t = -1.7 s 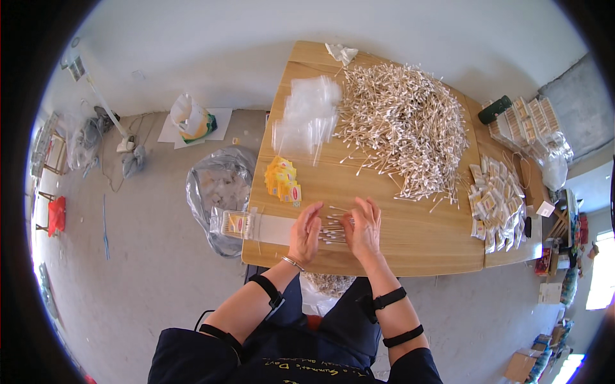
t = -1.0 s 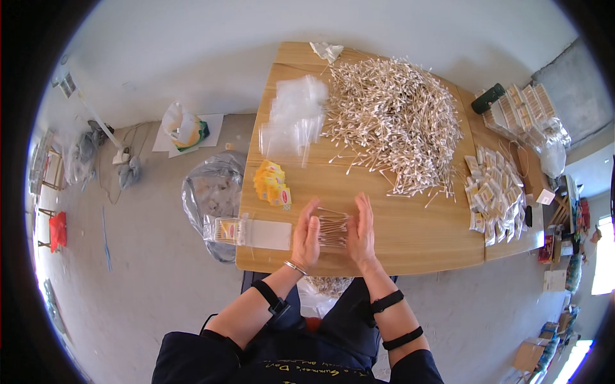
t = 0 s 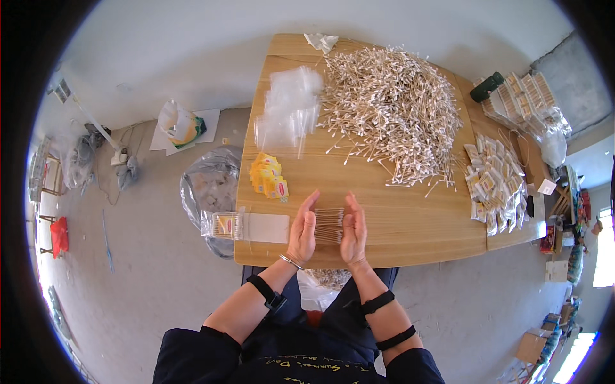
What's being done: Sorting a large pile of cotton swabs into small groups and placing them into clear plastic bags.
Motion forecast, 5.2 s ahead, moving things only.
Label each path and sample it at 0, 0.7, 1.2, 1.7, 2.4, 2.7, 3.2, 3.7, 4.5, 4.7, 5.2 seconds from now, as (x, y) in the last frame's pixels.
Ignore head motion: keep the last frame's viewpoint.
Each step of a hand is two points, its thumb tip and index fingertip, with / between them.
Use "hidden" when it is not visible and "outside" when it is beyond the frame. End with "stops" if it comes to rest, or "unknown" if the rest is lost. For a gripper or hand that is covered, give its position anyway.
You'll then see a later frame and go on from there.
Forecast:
left hand: (309, 212)/(313, 194) (304, 212)/(310, 193) (302, 211)/(309, 195) (303, 210)/(310, 194) (320, 221)/(325, 206) (313, 220)/(313, 201) (309, 221)/(307, 200) (325, 224)/(321, 203) (296, 213)/(300, 197) (296, 212)/(298, 195) (299, 218)/(304, 200)
right hand: (347, 215)/(349, 197) (315, 243)/(328, 210) (333, 213)/(335, 210) (328, 209)/(329, 204) (339, 273)/(339, 270) (338, 234)/(340, 229) (345, 215)/(347, 212) (347, 212)/(350, 211) (338, 270)/(336, 266) (341, 261)/(340, 253) (344, 219)/(354, 199)

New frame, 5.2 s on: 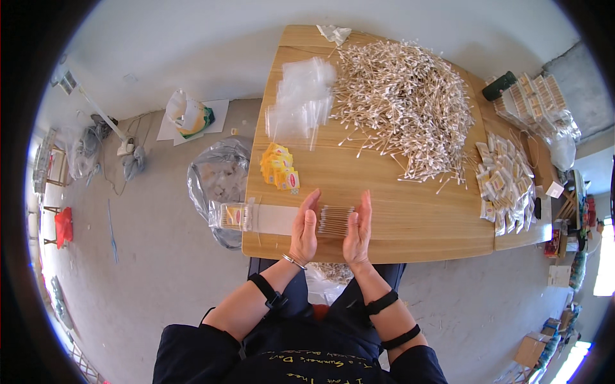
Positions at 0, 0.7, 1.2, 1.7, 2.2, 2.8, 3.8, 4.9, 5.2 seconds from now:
small bunch of cotton swabs: (334, 221) (322, 220) (334, 217) stops
single cotton swab: hidden hidden hidden (338, 228) (332, 260) stops
left hand: (310, 210)/(315, 192) (306, 210)/(313, 190) (303, 207)/(312, 190) (323, 223)/(331, 216) (330, 253)/(332, 251) (330, 263)/(333, 261) (330, 261)/(334, 264) (326, 257)/(327, 253) (329, 259)/(328, 255)
right hand: (355, 212)/(365, 193) (317, 241)/(329, 206) (337, 237)/(339, 234) (347, 239)/(350, 237) (336, 269)/(340, 267) (329, 274)/(331, 275) (326, 279)/(324, 280) (338, 263)/(337, 264) (335, 265)/(335, 262)

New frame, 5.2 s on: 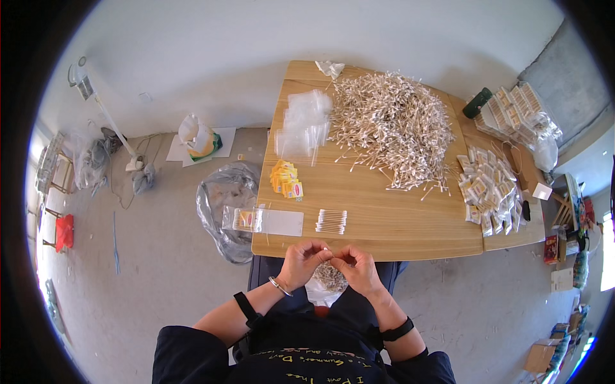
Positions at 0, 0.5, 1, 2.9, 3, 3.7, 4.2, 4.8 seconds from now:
single cotton swab: (331, 253) (327, 259) (325, 256) (342, 241) (340, 244) (333, 253) (329, 275) hidden
left hand: (328, 254)/(328, 252) (325, 258)/(325, 256) (321, 255)/(323, 252) (335, 246)/(335, 239) (333, 246)/(333, 240) (330, 255)/(329, 251) (326, 276)/(321, 277) (319, 224)/(317, 204)
right hand: (334, 259)/(333, 258) (331, 265)/(330, 265) (330, 262)/(328, 266) (354, 235)/(352, 234) (352, 239)/(351, 239) (336, 260)/(335, 259) (333, 281)/(330, 284) (350, 245)/(349, 240)

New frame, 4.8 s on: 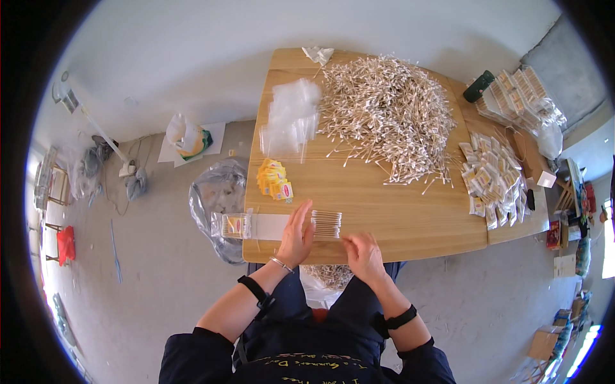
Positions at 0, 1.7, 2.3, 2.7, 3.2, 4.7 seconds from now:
left hand: (313, 225)/(309, 204) (295, 216)/(302, 199) (315, 247)/(311, 225) (320, 262)/(315, 235) (322, 262)/(315, 233) (331, 252)/(314, 221)
right hand: (347, 246)/(345, 241) (317, 242)/(334, 212) (309, 250)/(331, 211) (312, 246)/(330, 210) (313, 245)/(330, 210) (319, 246)/(329, 211)

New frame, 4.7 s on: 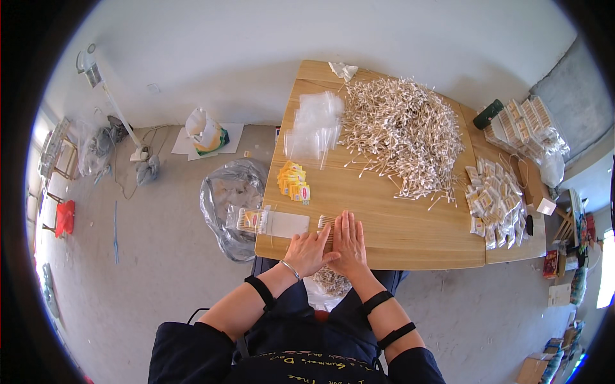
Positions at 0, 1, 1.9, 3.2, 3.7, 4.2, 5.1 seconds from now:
small bunch of cotton swabs: (328, 228) (327, 226) (328, 228) (323, 233) (323, 232) (319, 233) (303, 231)
left hand: (339, 256)/(326, 225) (336, 245)/(326, 218) (323, 240)/(325, 217) (322, 222)/(320, 221) unknown
right hand: (327, 250)/(341, 217) (323, 249)/(341, 218) (318, 250)/(340, 219) (312, 252)/(338, 222) stops

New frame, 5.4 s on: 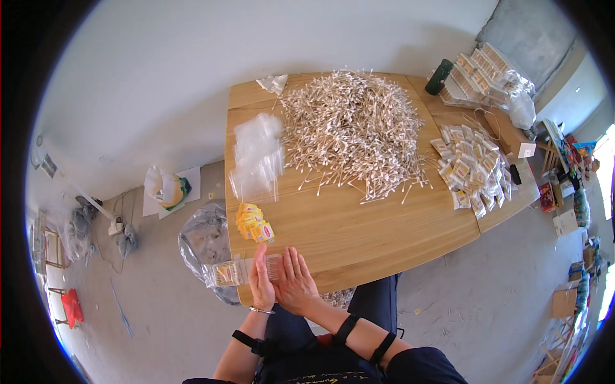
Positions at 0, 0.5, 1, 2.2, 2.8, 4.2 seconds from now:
small bunch of cotton swabs: (276, 268) (265, 270) (257, 271) (261, 267) (254, 270) (237, 272)
clear swab bag with yellow label: (226, 274) (226, 274) (226, 274) (226, 274) (243, 272) (236, 272)
right hand: (272, 284)/(283, 257) (263, 284)/(271, 258) (258, 285)/(264, 258) (264, 286)/(267, 257) (258, 291)/(263, 258) (240, 269)/(248, 244)

